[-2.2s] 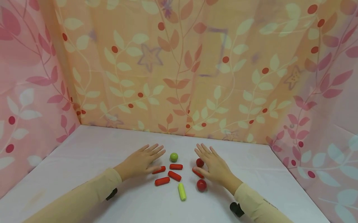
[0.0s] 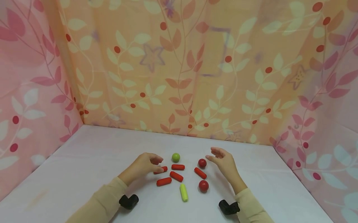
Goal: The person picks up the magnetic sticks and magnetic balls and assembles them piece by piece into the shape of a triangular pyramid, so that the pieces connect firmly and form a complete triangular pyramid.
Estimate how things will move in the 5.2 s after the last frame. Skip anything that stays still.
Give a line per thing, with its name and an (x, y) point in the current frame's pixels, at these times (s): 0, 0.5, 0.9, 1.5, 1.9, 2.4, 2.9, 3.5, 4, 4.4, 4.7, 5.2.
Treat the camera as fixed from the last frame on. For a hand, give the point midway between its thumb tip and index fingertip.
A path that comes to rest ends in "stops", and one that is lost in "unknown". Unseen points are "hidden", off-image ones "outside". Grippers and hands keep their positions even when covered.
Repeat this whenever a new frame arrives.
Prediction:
red magnetic stick: (162, 170) (162, 170) (162, 170) (162, 171) (162, 171) (163, 168) (165, 167) (169, 167) (173, 169) (174, 170) stops
red magnetic ball: (202, 164) (202, 164) (202, 164) (202, 163) (202, 164) (201, 163) (199, 162) (193, 165) (189, 167) (187, 168) stops
left hand: (162, 167) (160, 170) (158, 172) (158, 174) (157, 174) (157, 171) (160, 170) (166, 170) (170, 172) stops
right hand: (208, 152) (207, 155) (206, 158) (204, 161) (203, 162) (203, 162) (200, 160) (194, 162) (189, 165) (187, 166) stops

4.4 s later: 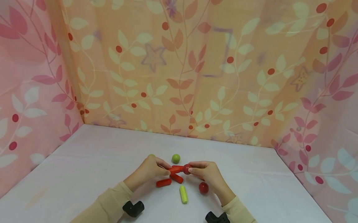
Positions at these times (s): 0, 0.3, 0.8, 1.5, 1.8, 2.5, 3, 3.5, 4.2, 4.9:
left hand: (170, 174) (171, 175) (171, 174) (170, 171) (171, 170) (168, 165) (158, 154) (151, 151) (151, 157) (151, 157)

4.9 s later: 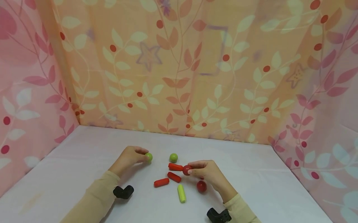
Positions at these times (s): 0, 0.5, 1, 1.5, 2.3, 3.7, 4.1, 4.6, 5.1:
red magnetic stick: (176, 167) (176, 167) (176, 168) (176, 168) (175, 168) (176, 171) (178, 171) (181, 172) (182, 175)
red magnetic ball: (187, 170) (187, 170) (188, 170) (187, 170) (187, 171) (188, 177) (190, 175) (193, 177) (194, 180)
green magnetic ball: (148, 157) (157, 159) (161, 162) (163, 164) (163, 165) (165, 165) (166, 165) (170, 167) (171, 168)
left hand: (148, 157) (156, 159) (161, 162) (162, 164) (164, 164) (165, 164) (166, 164) (169, 166) (171, 167)

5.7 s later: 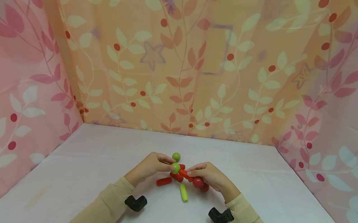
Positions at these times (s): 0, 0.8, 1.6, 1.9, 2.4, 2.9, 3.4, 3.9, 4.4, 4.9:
green magnetic ball: (175, 168) (179, 163) (180, 161) stops
red magnetic stick: (164, 181) (164, 181) (164, 181) (164, 181) (163, 182) (165, 172) (168, 170) (170, 168) stops
left hand: (175, 167) (166, 172) (165, 179) (163, 182) (162, 183) (164, 174) (168, 171) (169, 170) stops

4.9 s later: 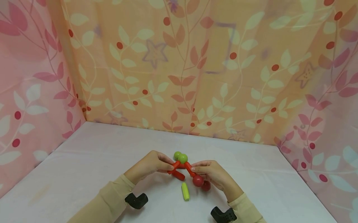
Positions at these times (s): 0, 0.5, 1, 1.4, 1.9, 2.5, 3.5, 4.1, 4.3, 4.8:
red magnetic stick: (190, 170) (191, 171) (192, 173) (192, 172) (193, 171) (196, 168) (199, 165) stops
green magnetic ball: (183, 159) (184, 160) (185, 161) (186, 160) (187, 159) (190, 157) (194, 154) stops
red magnetic stick: (174, 167) (175, 168) (176, 169) (177, 167) (177, 166) (180, 163) (183, 160) stops
green magnetic ball: (177, 155) (177, 155) (177, 155) (177, 155) (177, 155) (177, 155) (179, 156) (172, 159) (171, 162) (172, 165)
left hand: (174, 168) (174, 169) (175, 170) (175, 167) (174, 163) (176, 156) (178, 156) (172, 159) (171, 162) (172, 165)
right hand: (190, 169) (190, 167) (190, 167) (190, 166) (191, 165) (194, 163) (198, 161) stops

